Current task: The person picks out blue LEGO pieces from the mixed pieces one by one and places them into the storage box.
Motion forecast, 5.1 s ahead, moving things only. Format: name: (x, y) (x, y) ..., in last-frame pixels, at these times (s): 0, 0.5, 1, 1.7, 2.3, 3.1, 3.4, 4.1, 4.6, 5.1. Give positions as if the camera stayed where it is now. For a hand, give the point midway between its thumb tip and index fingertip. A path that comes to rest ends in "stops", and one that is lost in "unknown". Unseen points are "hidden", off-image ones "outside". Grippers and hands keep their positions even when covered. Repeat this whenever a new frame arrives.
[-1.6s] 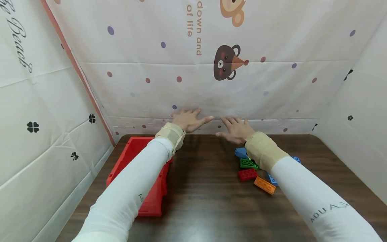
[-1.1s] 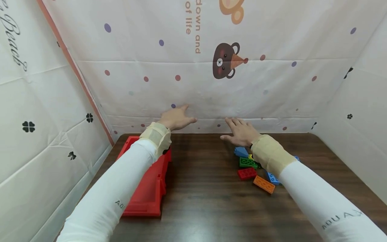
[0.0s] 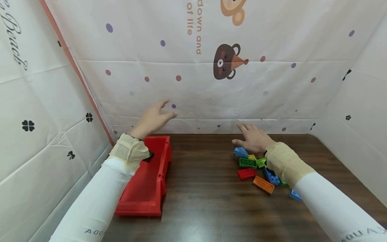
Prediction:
red plastic storage bin: (141, 175) (141, 175) (141, 175) (141, 175) (141, 175) (142, 175) (142, 175) (144, 175) (152, 173) (157, 172)
left hand: (173, 106) (153, 106) (136, 119) (128, 142) (122, 152) (122, 156) (121, 160) (124, 166) (132, 166) (137, 166)
right hand: (237, 132) (236, 133) (240, 135) (246, 137) (251, 140) (252, 145) (251, 144) (251, 146) (250, 145) (245, 147)

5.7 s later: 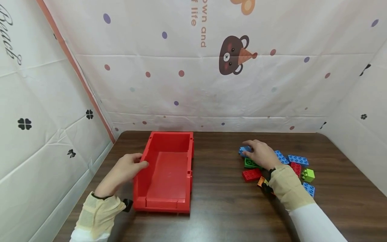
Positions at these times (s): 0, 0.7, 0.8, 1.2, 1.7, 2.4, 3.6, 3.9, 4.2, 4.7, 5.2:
red plastic storage bin: (166, 172) (171, 171) (171, 171) (171, 170) (171, 170) (173, 171) (182, 170) stops
blue triangular LEGO piece: (246, 151) (247, 151) (247, 150) (248, 149) (247, 145) (249, 139) (244, 134) (237, 134) (230, 135) (220, 136) (213, 139)
left hand: (147, 164) (151, 164) (152, 163) (152, 163) (152, 164) (155, 163) (162, 153) stops
right hand: (245, 149) (246, 151) (247, 150) (249, 148) (249, 144) (252, 137) (245, 132) (239, 132) (231, 134) (219, 136) (213, 139)

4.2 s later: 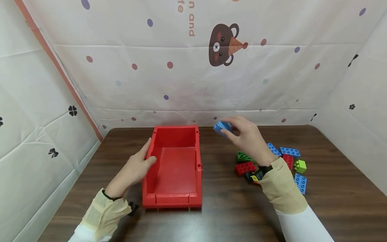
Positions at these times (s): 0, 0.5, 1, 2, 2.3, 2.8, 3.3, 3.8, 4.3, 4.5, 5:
blue triangular LEGO piece: (222, 128) (211, 130) (204, 132) (182, 148) (182, 151) (181, 164) (179, 169) (179, 176) (180, 182) stops
right hand: (223, 128) (211, 130) (204, 133) (178, 153) (178, 157) (179, 169) (178, 175) (180, 182) (180, 184) stops

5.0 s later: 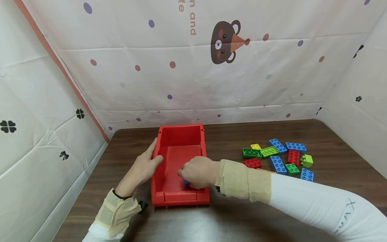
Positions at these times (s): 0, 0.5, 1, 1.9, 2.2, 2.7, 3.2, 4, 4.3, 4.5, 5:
right hand: (188, 184) (188, 185) (187, 185) (184, 175) (185, 167) (191, 158) (193, 155) (212, 145) (222, 139) (229, 136) (240, 135)

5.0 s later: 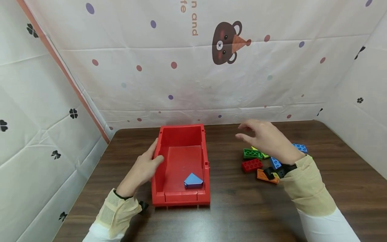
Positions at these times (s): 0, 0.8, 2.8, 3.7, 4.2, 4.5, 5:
right hand: (241, 136) (257, 131) (277, 138) (278, 141) stops

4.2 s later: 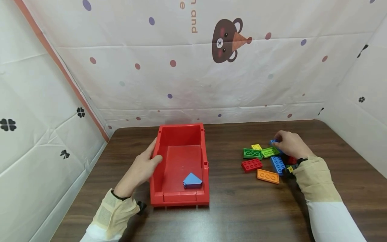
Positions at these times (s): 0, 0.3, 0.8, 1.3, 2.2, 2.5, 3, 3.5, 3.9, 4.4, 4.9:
blue rectangular LEGO brick: (276, 144) (276, 144) (276, 143) (276, 143) (276, 144) (276, 143) (276, 142) (274, 139) (272, 137) (270, 135) (266, 133)
right hand: (279, 142) (279, 142) (279, 142) (279, 143) (279, 142) (279, 140) (278, 138) (276, 136) (274, 134) (271, 133) (266, 132)

